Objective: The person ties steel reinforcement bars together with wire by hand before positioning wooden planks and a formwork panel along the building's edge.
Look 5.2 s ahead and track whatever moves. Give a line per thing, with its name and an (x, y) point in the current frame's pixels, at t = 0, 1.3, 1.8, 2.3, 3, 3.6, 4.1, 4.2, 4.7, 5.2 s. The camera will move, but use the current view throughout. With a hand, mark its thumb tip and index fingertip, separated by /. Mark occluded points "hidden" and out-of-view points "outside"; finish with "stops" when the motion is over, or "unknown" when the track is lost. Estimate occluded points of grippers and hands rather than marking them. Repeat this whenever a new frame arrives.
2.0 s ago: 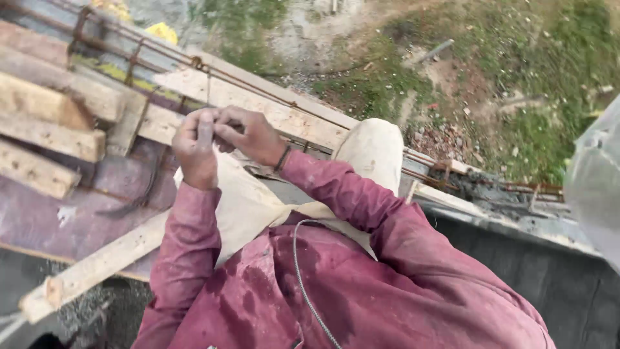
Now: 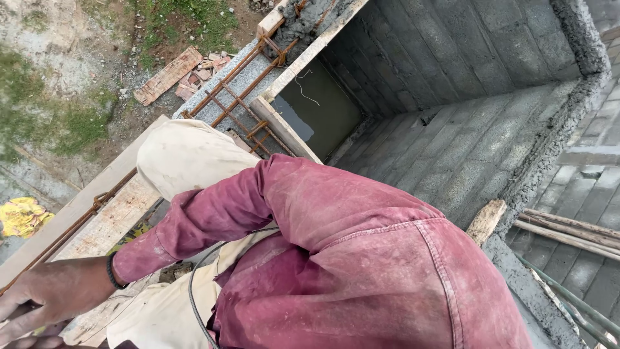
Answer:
thin tie wire piece: hidden (86, 272) (87, 292) (89, 288) (85, 339) (90, 348) (104, 332) (100, 331) (97, 341) (103, 336)
right hand: (9, 330)/(14, 321) (93, 267)/(85, 263) (100, 287)/(89, 287) (95, 281)/(101, 277) (91, 328)/(91, 336) (95, 339)/(100, 345) (104, 338)/(83, 348) (107, 335)/(85, 346) (113, 335)/(88, 346) (110, 334)/(98, 337)

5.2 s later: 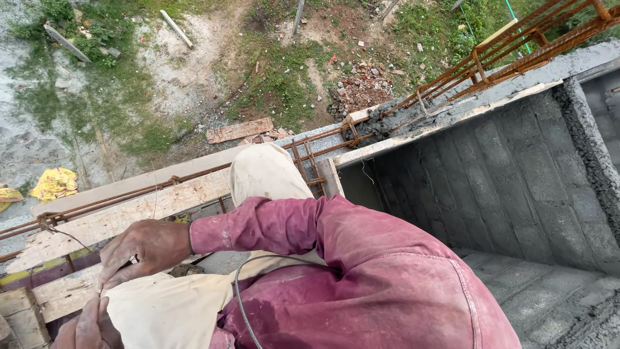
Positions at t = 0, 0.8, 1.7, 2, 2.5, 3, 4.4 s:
thin tie wire piece: (102, 289) (148, 289) (180, 241) (201, 229) (212, 224) hidden hidden
left hand: (104, 302)/(91, 299) (142, 293)/(146, 297) (175, 243)/(174, 240) (198, 234)/(196, 231) (208, 230)/(205, 226) outside unknown
right hand: (116, 287)/(103, 287) (162, 282)/(155, 282) (191, 235)/(192, 232) (215, 230)/(218, 228) (225, 224)/(227, 223) (211, 226)/(212, 224) (179, 250)/(177, 244)

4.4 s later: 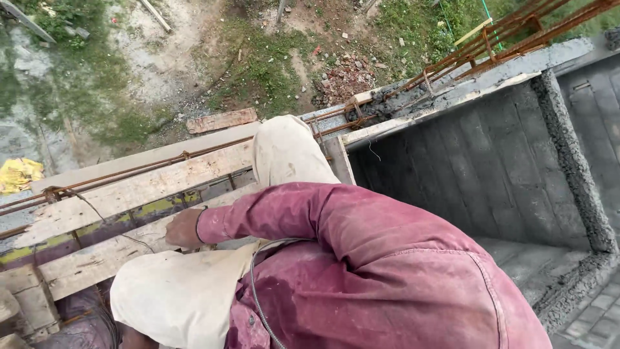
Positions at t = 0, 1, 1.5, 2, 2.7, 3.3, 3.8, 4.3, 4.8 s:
small bunch of tie wires: hidden hidden (105, 278) (97, 290) (107, 282) (99, 279) (125, 263) (114, 287) outside
thin tie wire piece: hidden hidden hidden hidden hidden hidden hidden (147, 271) (148, 242)
right hand: (183, 245)/(180, 239) (145, 295)/(145, 286) (108, 286)/(117, 287) (105, 286)/(111, 286) (111, 284)/(124, 282) (106, 279)/(115, 276) (128, 250)/(132, 248) (134, 256)/(135, 256) (144, 241)/(145, 241)

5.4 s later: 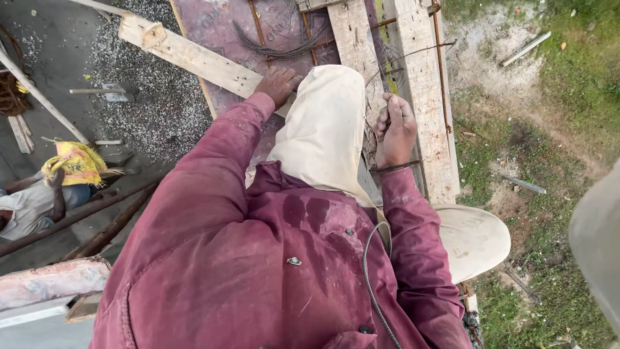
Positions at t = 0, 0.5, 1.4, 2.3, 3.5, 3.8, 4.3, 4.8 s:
thin tie wire piece: (386, 99) (385, 98) (453, 139) (426, 127) (418, 114) (416, 115) (410, 133) (389, 142)
left hand: (290, 84)/(300, 77) (372, 80)/(379, 75) (423, 117)/(434, 100) (410, 132)/(426, 126) (410, 118)/(412, 113) (408, 119)/(409, 113) (406, 129)/(412, 132) (388, 146)/(380, 145)
right hand: (394, 101)/(386, 97) (393, 105)/(384, 104) (465, 148)/(459, 131) (425, 134)/(429, 119) (418, 124)/(420, 109) (417, 120)/(419, 110) (412, 135)/(413, 133) (387, 147)/(394, 136)

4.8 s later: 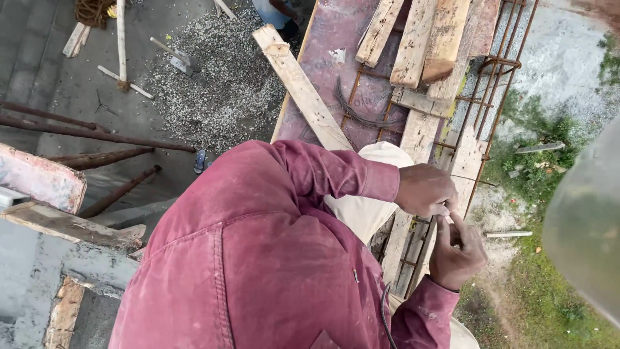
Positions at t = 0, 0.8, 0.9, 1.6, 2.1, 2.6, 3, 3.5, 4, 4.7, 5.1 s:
thin tie wire piece: (449, 214) (461, 209) (461, 208) (454, 214) (430, 215) (393, 210) hidden hidden hidden hidden hidden
long grey wooden formwork panel: (423, 100) (423, 100) (423, 100) (423, 100) (423, 100) (423, 100) (423, 100) (423, 105) (423, 115) (502, 46) (542, 59)
left hand: (446, 217)/(439, 212) (451, 214)/(459, 208) (455, 205)/(459, 202) (449, 217)/(445, 212) (427, 217)/(420, 212) (391, 209)/(383, 208) (395, 126)/(388, 127) (361, 130)/(359, 129) (361, 138)/(359, 133) (365, 121)/(363, 106) (386, 57)/(380, 42)
right hand: (445, 217)/(455, 212) (460, 216)/(459, 207) (459, 213)/(462, 208) (457, 218)/(461, 217) (428, 223)/(432, 215) (399, 216)/(399, 212) (442, 162)/(450, 150) (448, 114)/(454, 112) (430, 120)/(438, 118) (497, 96)/(519, 92) (547, 128)/(581, 128)

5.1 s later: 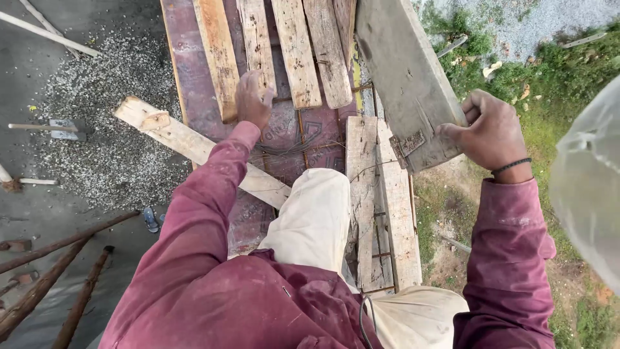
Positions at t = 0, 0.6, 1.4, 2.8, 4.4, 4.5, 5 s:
long grey wooden formwork panel: (402, 78) (375, 81) (458, 96) hidden (451, 229) (447, 219) (422, 155)
left hand: (272, 85)/(261, 71) (369, 60)/(362, 55) (458, 113)/(471, 77) unknown
right hand: (437, 131)/(465, 126) (374, 194)/(380, 180) (495, 111)/(565, 102) unknown

